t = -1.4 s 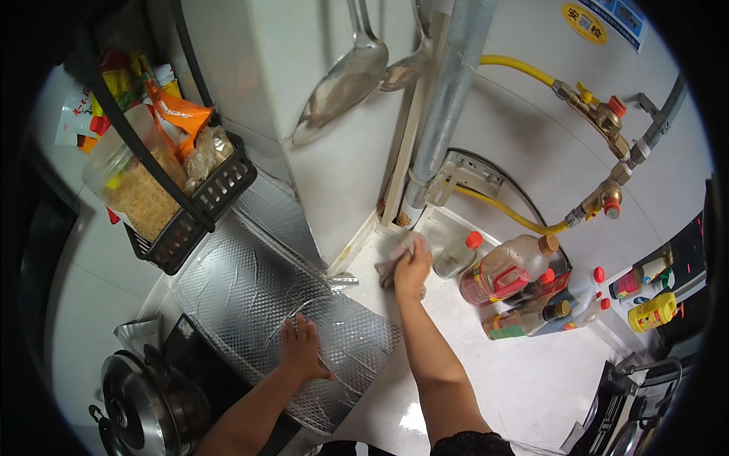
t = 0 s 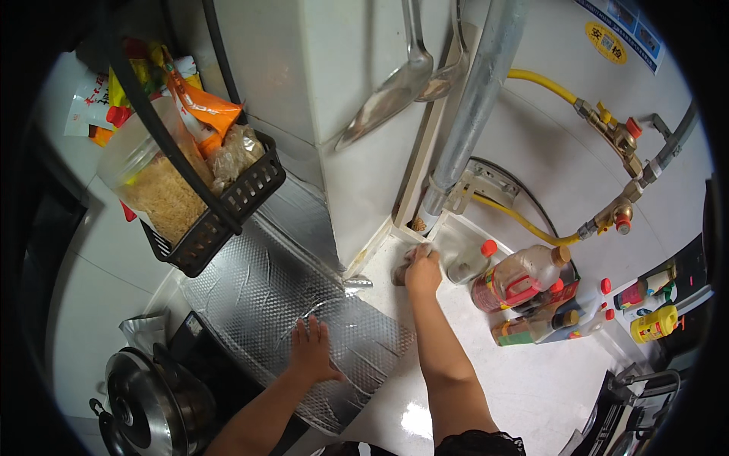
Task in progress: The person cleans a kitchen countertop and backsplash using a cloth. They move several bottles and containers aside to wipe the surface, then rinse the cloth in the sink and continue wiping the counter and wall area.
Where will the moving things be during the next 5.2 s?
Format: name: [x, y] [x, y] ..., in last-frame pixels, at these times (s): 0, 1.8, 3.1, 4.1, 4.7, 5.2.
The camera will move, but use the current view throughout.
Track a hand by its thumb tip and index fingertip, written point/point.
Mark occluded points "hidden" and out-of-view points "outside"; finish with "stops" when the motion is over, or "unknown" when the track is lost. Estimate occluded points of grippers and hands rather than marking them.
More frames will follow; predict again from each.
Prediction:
pink-gray cleaning cloth: [408, 267] [382, 171] [384, 220] [364, 203] [371, 185] [381, 260]
right hand: [415, 254]/[419, 246] [370, 185]/[385, 160] [398, 189]/[399, 197] [367, 209]/[366, 194] [370, 191]/[376, 167] [383, 239]/[391, 224]

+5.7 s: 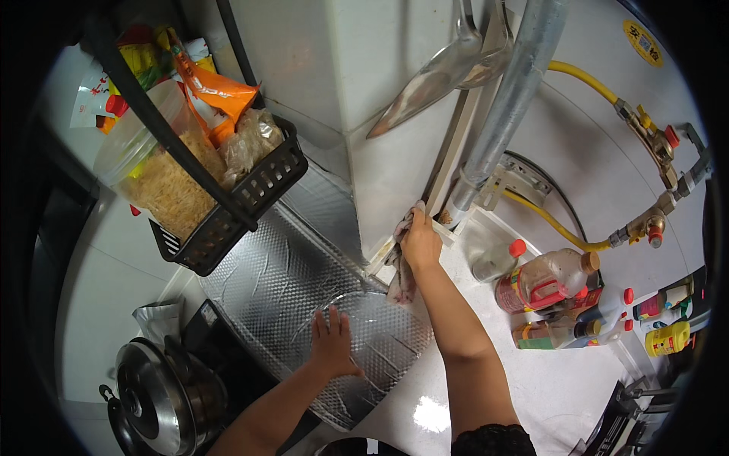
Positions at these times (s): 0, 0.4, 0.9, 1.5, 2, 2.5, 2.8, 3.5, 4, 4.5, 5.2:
pink-gray cleaning cloth: [404, 253] [376, 266] [388, 266] [390, 257] [394, 269] [407, 201] [418, 232] [428, 258] [448, 264] [445, 274] [437, 312]
right hand: [409, 227]/[415, 209] [370, 279]/[383, 250] [384, 260]/[385, 250] [390, 260]/[393, 248] [392, 278]/[397, 263] [388, 220]/[405, 191] [418, 253]/[416, 235] [426, 277]/[425, 260] [443, 287]/[447, 266] [437, 298]/[440, 274] [430, 334]/[430, 310]

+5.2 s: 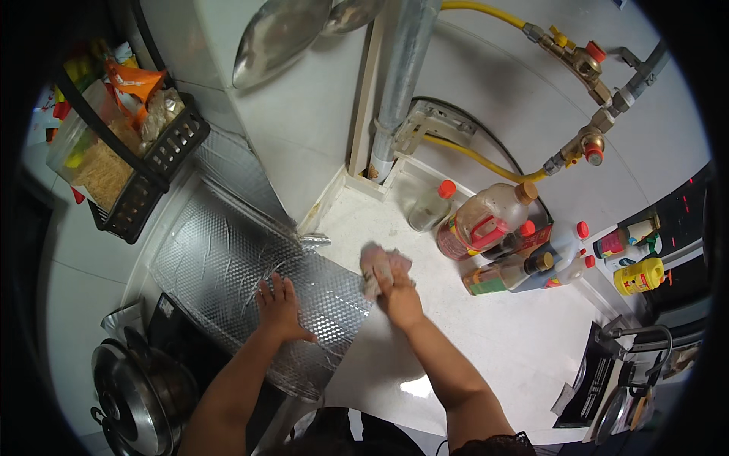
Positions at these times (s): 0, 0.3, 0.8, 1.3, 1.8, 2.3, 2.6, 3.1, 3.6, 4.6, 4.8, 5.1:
pink-gray cleaning cloth: [384, 268] [385, 236] [370, 230] [326, 309] [208, 197] [280, 228] [245, 203] [209, 194] [197, 235] [185, 273] [171, 262] [212, 308]
right hand: [381, 292]/[376, 267] [384, 261]/[382, 235] [373, 254]/[363, 233] [333, 330]/[316, 314] [220, 207]/[206, 198] [289, 243]/[286, 234] [249, 212]/[244, 203] [214, 208]/[202, 195] [208, 244]/[195, 240] [190, 285]/[176, 278] [181, 283]/[168, 275] [235, 328]/[212, 327]

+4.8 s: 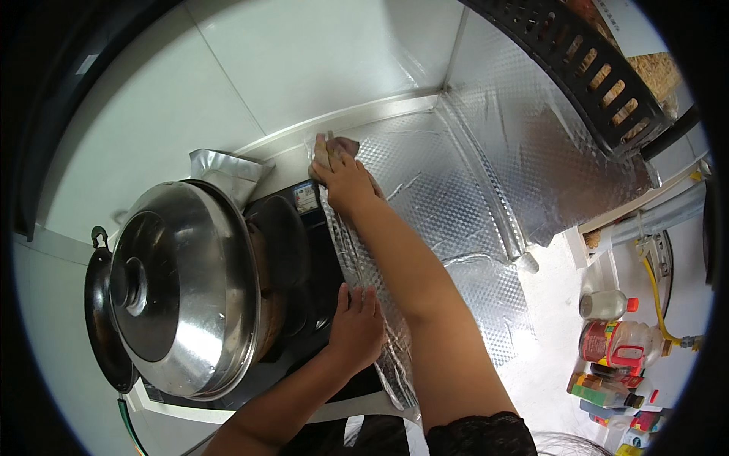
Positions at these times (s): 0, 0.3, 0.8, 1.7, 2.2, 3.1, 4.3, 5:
pink-gray cleaning cloth: [334, 156] [354, 241] [395, 226] [466, 214] [476, 214] [474, 297] [476, 177] [508, 237]
left hand: [381, 336]/[374, 298] [374, 340]/[371, 320] [370, 343]/[359, 344] [396, 349]/[394, 313] [396, 350]/[393, 315] [390, 336]/[386, 321] [390, 342]/[386, 325] [390, 348]/[382, 321]
right hand: [329, 187]/[317, 166] [365, 279]/[339, 260] [417, 259]/[392, 239] [462, 246]/[453, 219] [457, 237]/[464, 214] [456, 322]/[462, 297] [471, 200]/[475, 181] [498, 260]/[506, 243]

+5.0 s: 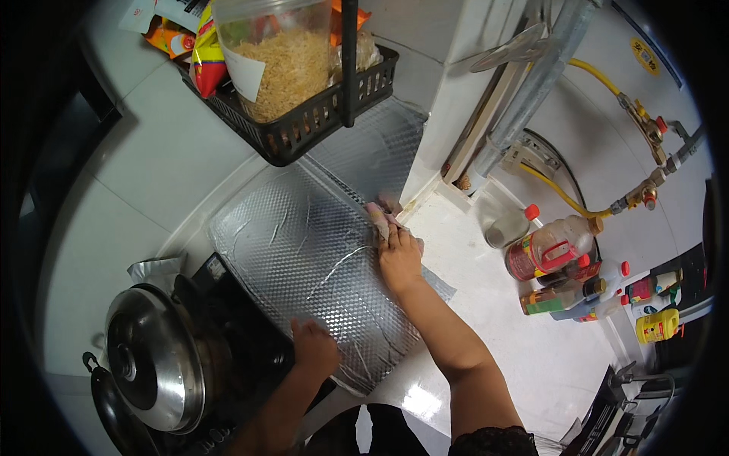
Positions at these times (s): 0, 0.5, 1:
pink-gray cleaning cloth: [383, 222] [380, 227] [410, 275]
right hand: [384, 244]/[385, 228] [374, 244]/[373, 230] [404, 293]/[407, 282]

